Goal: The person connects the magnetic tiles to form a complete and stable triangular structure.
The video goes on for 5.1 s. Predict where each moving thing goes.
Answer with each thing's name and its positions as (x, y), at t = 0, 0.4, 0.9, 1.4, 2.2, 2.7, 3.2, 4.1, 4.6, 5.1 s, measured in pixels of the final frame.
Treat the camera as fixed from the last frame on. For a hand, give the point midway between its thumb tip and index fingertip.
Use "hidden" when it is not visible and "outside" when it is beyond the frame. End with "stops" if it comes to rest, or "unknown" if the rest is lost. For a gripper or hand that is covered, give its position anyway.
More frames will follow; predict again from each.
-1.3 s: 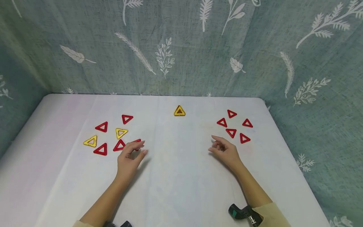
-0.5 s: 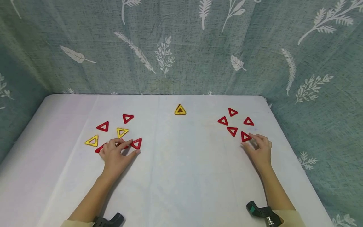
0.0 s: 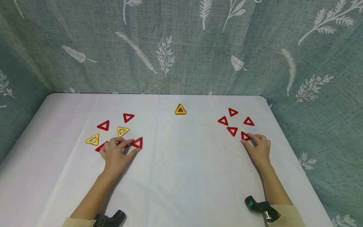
red triangular magnetic tile: (138, 143) (141, 146) (145, 149) (151, 152) (168, 153) (175, 153) (176, 155) stops
red triangular magnetic tile with yellow back: (246, 137) (244, 142) (231, 149) (215, 152) (194, 152) (187, 153) stops
left hand: (132, 145) (134, 147) (137, 150) (144, 153) (160, 153) (168, 153) (168, 154) (159, 151) (138, 145) (117, 142)
right hand: (240, 137) (239, 142) (225, 150) (209, 153) (189, 153) (181, 154) stops

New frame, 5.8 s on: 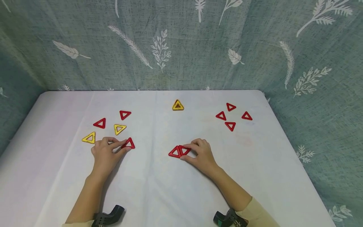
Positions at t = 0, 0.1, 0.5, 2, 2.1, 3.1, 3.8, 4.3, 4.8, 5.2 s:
red triangular magnetic tile with yellow back: (129, 144) (133, 144) (143, 146) (168, 151) (167, 151) (168, 150) (167, 150) (169, 148) (169, 147) (171, 144)
yellow triangular magnetic tile: (119, 129) (119, 129) (119, 129) (119, 129) (119, 129) (119, 129) (121, 129) (131, 136) (141, 146) (147, 151)
left hand: (123, 145) (127, 145) (138, 146) (163, 150) (162, 150) (131, 133) (118, 129) (129, 135) (139, 145) (146, 150)

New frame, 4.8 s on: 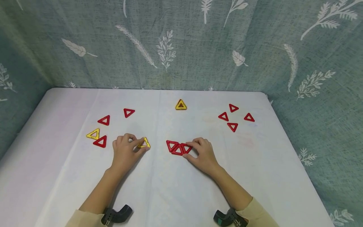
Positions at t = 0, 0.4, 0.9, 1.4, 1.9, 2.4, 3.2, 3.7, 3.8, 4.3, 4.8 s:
yellow triangular magnetic tile: (145, 144) (150, 148) (164, 155) (170, 156) (172, 155) (172, 155) (172, 158) (174, 158) (174, 158) stops
left hand: (142, 143) (149, 148) (162, 155) (169, 155) (169, 155) (171, 150) (167, 142) (165, 143) (164, 143) (165, 147) (166, 146)

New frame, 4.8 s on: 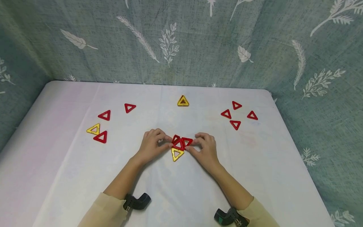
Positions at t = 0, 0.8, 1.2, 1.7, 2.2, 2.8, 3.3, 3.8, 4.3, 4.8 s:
red triangular magnetic tile with yellow back: (187, 143) (184, 141) (183, 141) (183, 142) (182, 144) (179, 145) (176, 141) (174, 143) (175, 143) (177, 145)
red triangular magnetic tile with yellow back: (175, 139) (176, 140) (178, 141) (178, 141) (177, 143) (174, 146) (172, 144) (172, 147) (174, 148) (176, 150)
yellow triangular magnetic tile: (177, 154) (177, 154) (177, 153) (179, 154) (181, 156) (180, 157) (182, 149) stops
right hand: (184, 146) (180, 146) (179, 146) (178, 145) (178, 145) (174, 154) (179, 150) (182, 149) (181, 148) (177, 149)

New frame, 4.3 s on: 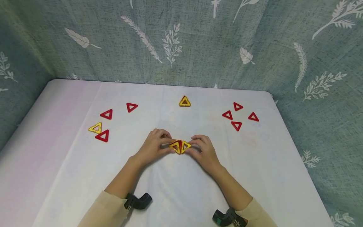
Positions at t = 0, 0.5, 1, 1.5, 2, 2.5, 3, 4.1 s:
red triangular magnetic tile: (178, 147) (180, 148) (180, 148) (181, 144) (184, 137) (184, 125) (185, 114) (185, 113)
red triangular magnetic tile with yellow back: (176, 143) (179, 145) (180, 145) (180, 141) (183, 135) (183, 122) (184, 112) (184, 111)
red triangular magnetic tile with yellow back: (175, 148) (178, 150) (178, 149) (180, 144) (183, 137) (184, 124) (185, 113) (185, 113)
yellow triangular magnetic tile: (185, 146) (184, 147) (183, 148) (185, 143) (187, 135) (187, 122) (188, 112) (188, 112)
left hand: (170, 146) (173, 148) (173, 147) (173, 144) (175, 137) (175, 124) (177, 114) (167, 121)
right hand: (183, 148) (179, 149) (178, 149) (180, 145) (183, 139) (183, 125) (184, 114) (189, 117)

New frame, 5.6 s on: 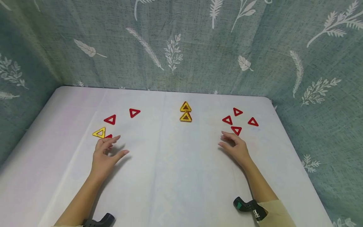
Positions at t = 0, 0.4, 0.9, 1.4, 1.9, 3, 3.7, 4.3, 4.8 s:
red triangular magnetic tile: (108, 138) (108, 138) (106, 140) (109, 140) (111, 141) (137, 147) (151, 147) (165, 146) (176, 146)
red triangular magnetic tile: (237, 130) (237, 130) (237, 130) (237, 130) (234, 132) (224, 141) (213, 143) (204, 144) (192, 146)
left hand: (121, 143) (102, 141) (98, 142) (103, 141) (106, 142) (132, 146) (147, 146) (160, 145) (170, 145)
right hand: (216, 138) (226, 137) (235, 131) (233, 130) (231, 132) (220, 140) (209, 142) (200, 143) (187, 145)

